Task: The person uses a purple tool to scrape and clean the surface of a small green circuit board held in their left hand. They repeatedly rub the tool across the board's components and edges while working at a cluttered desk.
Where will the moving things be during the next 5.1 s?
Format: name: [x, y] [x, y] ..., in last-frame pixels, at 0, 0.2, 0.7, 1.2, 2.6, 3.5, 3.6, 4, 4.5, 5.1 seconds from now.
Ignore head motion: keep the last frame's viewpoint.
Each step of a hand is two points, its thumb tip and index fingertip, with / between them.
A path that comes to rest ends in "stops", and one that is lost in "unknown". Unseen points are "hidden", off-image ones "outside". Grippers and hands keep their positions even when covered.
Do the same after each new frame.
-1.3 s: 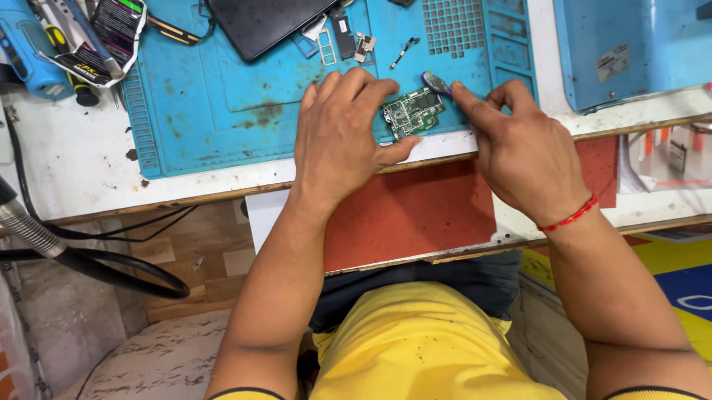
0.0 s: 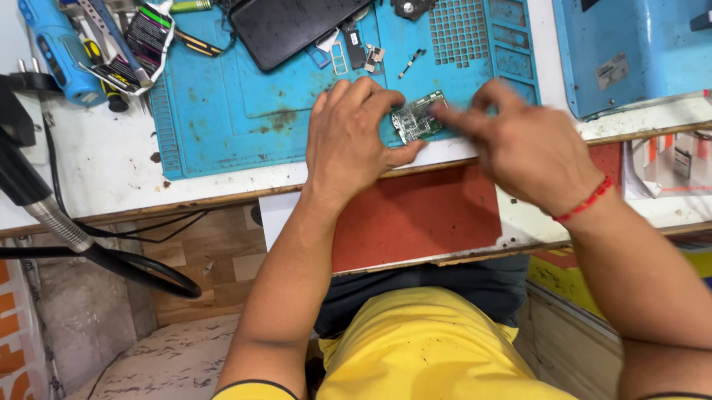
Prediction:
small green circuit board: [419, 117] [421, 118] [420, 125] [416, 131] [418, 129] [414, 125] [415, 125] stops
purple cleaning brush: [433, 109] [425, 137] [446, 137] [432, 105] [444, 122] [431, 130] [428, 131] [439, 104] [433, 98] [417, 147]
left hand: [415, 146]/[399, 101] [418, 147]/[398, 110] [420, 154]/[394, 118] [416, 156]/[393, 122] [412, 163]/[400, 116] [413, 161]/[395, 119] [411, 162]/[393, 121] [414, 160]/[390, 122] [412, 162]/[389, 119] [417, 162]/[391, 127]
right hand: [471, 148]/[434, 114] [460, 168]/[443, 121] [459, 177]/[448, 123] [456, 165]/[440, 122] [467, 188]/[438, 145] [468, 173]/[435, 133] [467, 173]/[434, 133] [468, 172]/[439, 131] [459, 167]/[429, 125] [463, 169]/[436, 129]

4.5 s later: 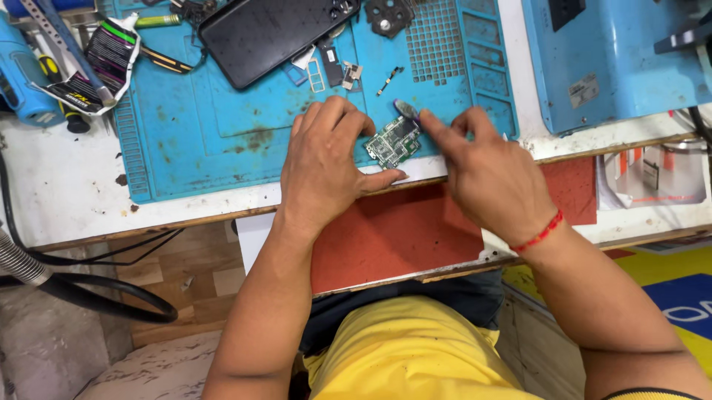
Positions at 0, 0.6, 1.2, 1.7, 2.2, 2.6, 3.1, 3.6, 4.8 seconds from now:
purple cleaning brush: [412, 113] [397, 162] [427, 133] [418, 133] [408, 149] [409, 126] [420, 142] [406, 149] [431, 122]
left hand: [393, 176]/[368, 134] [398, 177]/[370, 142] [405, 175]/[377, 137] [402, 174]/[374, 138] [402, 174]/[376, 132] [403, 171]/[378, 122] [404, 176]/[379, 132] [403, 177]/[377, 138] [403, 178]/[377, 140]
right hand: [439, 181]/[408, 140] [443, 183]/[415, 143] [459, 176]/[428, 139] [451, 176]/[416, 140] [460, 173]/[421, 140] [454, 165]/[412, 140] [462, 174]/[423, 142] [459, 164]/[423, 132] [467, 167]/[438, 138]

